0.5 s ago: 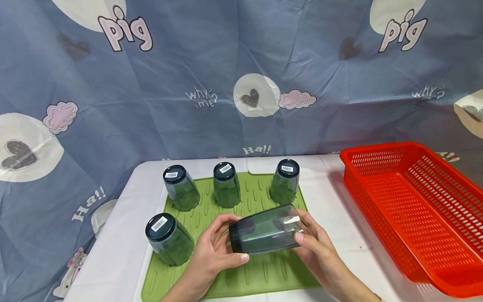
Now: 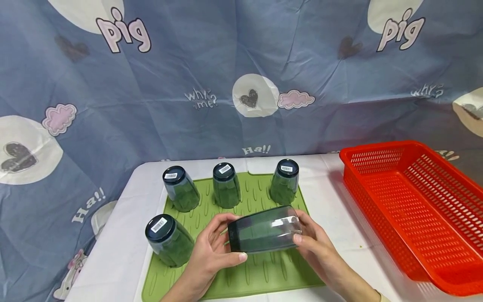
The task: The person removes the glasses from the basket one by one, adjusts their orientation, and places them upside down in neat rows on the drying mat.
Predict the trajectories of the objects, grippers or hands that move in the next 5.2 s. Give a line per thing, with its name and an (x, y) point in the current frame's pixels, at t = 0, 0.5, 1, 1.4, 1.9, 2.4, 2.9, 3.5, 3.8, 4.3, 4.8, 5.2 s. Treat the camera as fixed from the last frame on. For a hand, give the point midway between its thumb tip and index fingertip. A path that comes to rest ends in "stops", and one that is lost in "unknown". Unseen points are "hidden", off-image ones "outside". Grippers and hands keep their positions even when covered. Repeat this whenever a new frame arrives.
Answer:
dark green translucent glass: (264, 231) (266, 232) (263, 229) (263, 229) (263, 231) (260, 230) (259, 233) (253, 232) (250, 233) (246, 231) (240, 230) (239, 230)
left hand: (236, 237) (237, 237) (235, 234) (235, 234) (233, 229) (231, 230) (233, 232) (228, 231) (229, 230) (227, 227) (224, 224) (223, 222)
right hand: (283, 222) (294, 214) (303, 207) (304, 206) (306, 203) stops

